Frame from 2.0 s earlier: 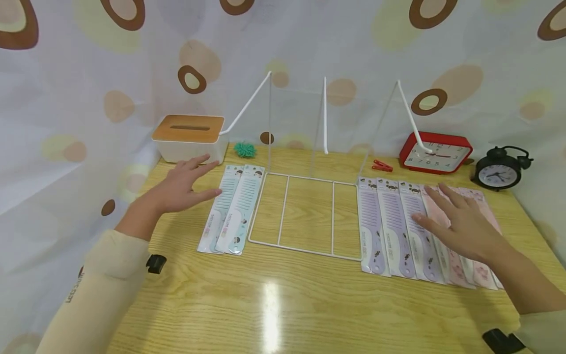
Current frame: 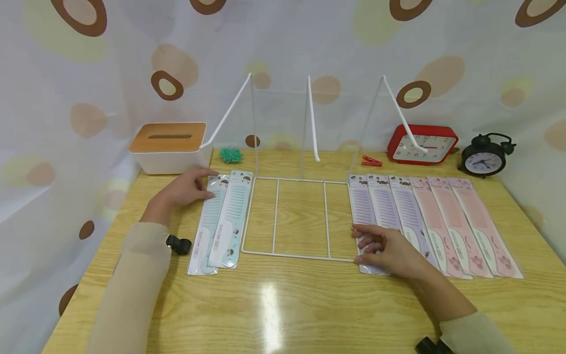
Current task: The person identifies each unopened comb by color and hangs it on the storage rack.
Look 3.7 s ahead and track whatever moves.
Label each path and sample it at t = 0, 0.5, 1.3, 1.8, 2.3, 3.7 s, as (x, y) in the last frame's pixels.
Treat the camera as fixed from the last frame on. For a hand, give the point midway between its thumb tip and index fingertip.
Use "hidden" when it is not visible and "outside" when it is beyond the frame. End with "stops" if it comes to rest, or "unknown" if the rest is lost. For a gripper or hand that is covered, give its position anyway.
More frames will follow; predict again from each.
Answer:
packaged light blue comb: (208, 223) (204, 235) (187, 255) (202, 215) (212, 202) (257, 139)
left hand: (226, 185) (211, 183) (184, 189) (179, 172) (192, 143) (244, 92)

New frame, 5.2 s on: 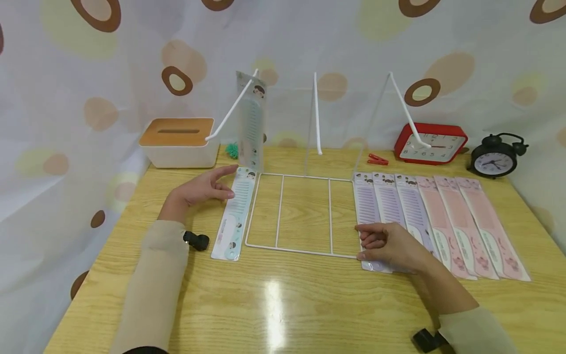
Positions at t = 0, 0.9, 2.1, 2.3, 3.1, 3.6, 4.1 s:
packaged light blue comb: (235, 212) (235, 216) (222, 217) (219, 203) (223, 194) (236, 158) (246, 141)
left hand: (243, 179) (251, 181) (221, 168) (208, 150) (213, 134) (234, 106) (244, 95)

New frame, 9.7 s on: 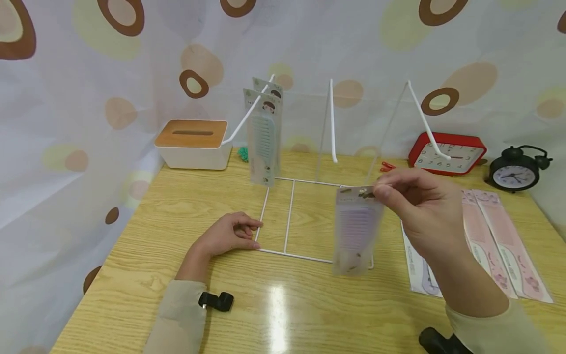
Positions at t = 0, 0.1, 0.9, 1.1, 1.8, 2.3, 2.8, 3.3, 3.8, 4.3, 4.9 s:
packaged purple comb: (357, 230) (348, 231) (328, 189) (323, 167) (321, 146) (321, 134) stops
packaged purple comb: (416, 254) (416, 254) (416, 254) (416, 254) (416, 254) (416, 254) (416, 254) (416, 254) (416, 254) (418, 234) (419, 230)
right hand: (382, 189) (374, 182) (347, 135) (346, 119) (343, 94) (346, 106) (361, 148) (384, 178) (401, 190) (402, 192) (407, 178)

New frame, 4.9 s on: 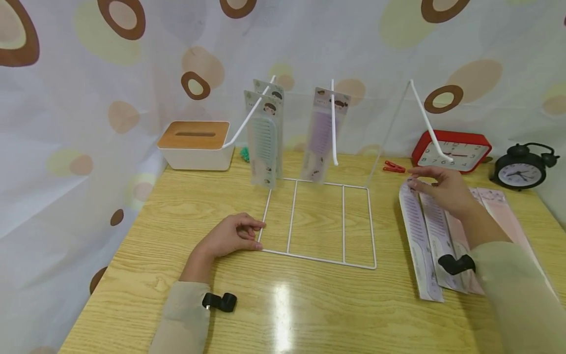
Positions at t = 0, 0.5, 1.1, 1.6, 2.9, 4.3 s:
packaged purple comb: (420, 237) (415, 219) (421, 224) (390, 230) (331, 198) (322, 159)
right hand: (410, 177) (439, 157) (460, 171) (423, 179) (342, 143) (361, 162)

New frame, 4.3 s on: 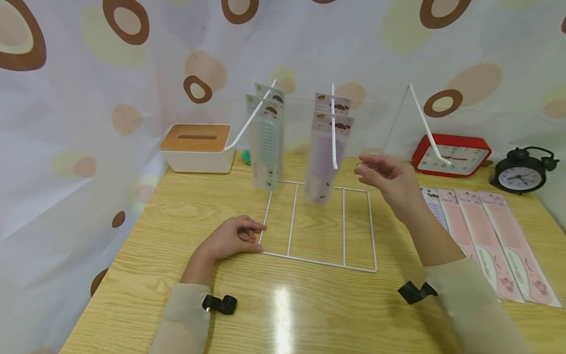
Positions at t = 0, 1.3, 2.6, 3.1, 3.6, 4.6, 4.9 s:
packaged purple comb: (437, 214) (437, 214) (434, 240) (435, 238) (374, 230) (335, 212) (335, 204)
right hand: (361, 165) (415, 192) (428, 170) (432, 175) (382, 193) (338, 160) (336, 150)

